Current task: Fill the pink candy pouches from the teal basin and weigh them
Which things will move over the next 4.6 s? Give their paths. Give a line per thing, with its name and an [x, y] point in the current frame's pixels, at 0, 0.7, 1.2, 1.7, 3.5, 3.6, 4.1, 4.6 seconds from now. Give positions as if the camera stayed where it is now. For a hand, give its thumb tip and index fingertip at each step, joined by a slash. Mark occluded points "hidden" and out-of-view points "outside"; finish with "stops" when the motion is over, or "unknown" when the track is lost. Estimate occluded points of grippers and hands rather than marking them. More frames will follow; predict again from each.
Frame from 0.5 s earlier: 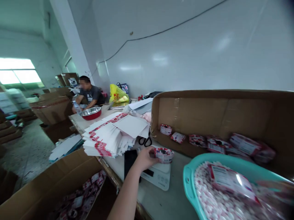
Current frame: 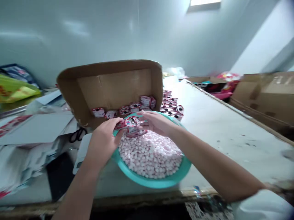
pink candy pouch: [129, 123] [89, 131] [85, 140] [85, 140] [150, 105] [179, 99] [199, 127] [185, 119]
pink candy pouch: [136, 131] [136, 131] [136, 131] [141, 126] [141, 131] [143, 132] [144, 127] [143, 127]
left hand: [123, 128]/[121, 120] [90, 137]/[84, 134] [76, 144]/[74, 139] [18, 157]/[48, 143] [146, 128]/[138, 105] [146, 138]/[149, 122] [141, 135]/[146, 130] [141, 133]/[142, 124]
right hand: [141, 111]/[138, 114] [139, 119]/[140, 121] [139, 123]/[141, 121] [140, 133]/[140, 121] [146, 110]/[147, 105] [179, 103]/[181, 100] [197, 127]/[201, 126] [181, 117]/[184, 112]

